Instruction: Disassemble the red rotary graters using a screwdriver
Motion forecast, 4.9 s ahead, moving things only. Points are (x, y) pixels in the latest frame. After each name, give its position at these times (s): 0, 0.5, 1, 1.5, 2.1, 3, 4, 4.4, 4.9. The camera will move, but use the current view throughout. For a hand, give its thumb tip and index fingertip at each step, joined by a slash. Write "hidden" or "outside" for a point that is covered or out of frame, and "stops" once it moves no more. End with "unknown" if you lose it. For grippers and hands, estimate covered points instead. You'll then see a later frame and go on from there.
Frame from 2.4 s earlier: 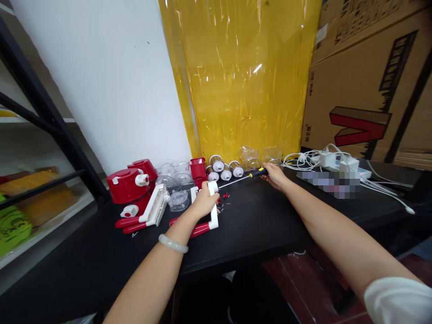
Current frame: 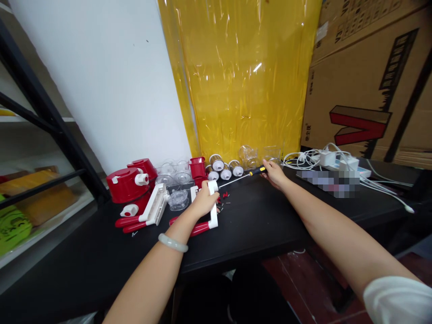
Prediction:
black and yellow screwdriver: (250, 174) (250, 175) (253, 175) (259, 167) (260, 166) (256, 164) (256, 161) (254, 166) (250, 170)
white grater crank with red grip: (213, 212) (213, 212) (213, 211) (208, 204) (202, 200) (199, 194) (205, 191) (210, 204) (210, 209)
left hand: (218, 195)/(213, 185) (219, 195)/(213, 186) (217, 194)/(212, 185) (214, 187)/(212, 176) (210, 186)/(209, 160) (214, 180)/(194, 178) (210, 177)/(204, 164) (215, 179)/(212, 174) (214, 179)/(211, 179)
right hand: (261, 159)/(265, 166) (263, 165)/(264, 165) (264, 159)/(266, 166) (273, 154)/(273, 161) (272, 154)/(273, 160) (283, 144)/(277, 153) (278, 144)/(275, 152) (271, 152)/(269, 158) (264, 157)/(265, 162)

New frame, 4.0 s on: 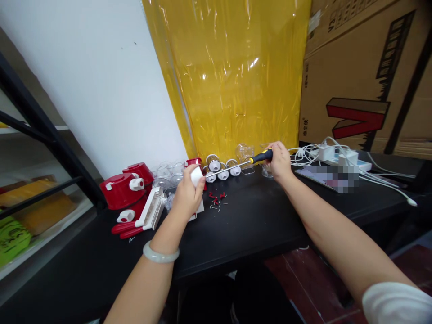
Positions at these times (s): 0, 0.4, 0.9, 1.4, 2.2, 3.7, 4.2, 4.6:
black and yellow screwdriver: (250, 160) (249, 166) (246, 170) (245, 170) (244, 174) (246, 176) (245, 173) hidden
white grater crank with red grip: (198, 194) (205, 207) (206, 211) (206, 213) stops
left hand: (202, 180)/(196, 167) (209, 182)/(206, 177) (208, 181)/(206, 181) (207, 181)/(207, 184) (210, 183)/(206, 185) stops
right hand: (272, 142)/(269, 151) (265, 151)/(264, 156) (259, 155)/(260, 161) (256, 155)/(259, 159) (254, 159)/(257, 166) (254, 162)/(258, 170) (255, 158)/(257, 166) unknown

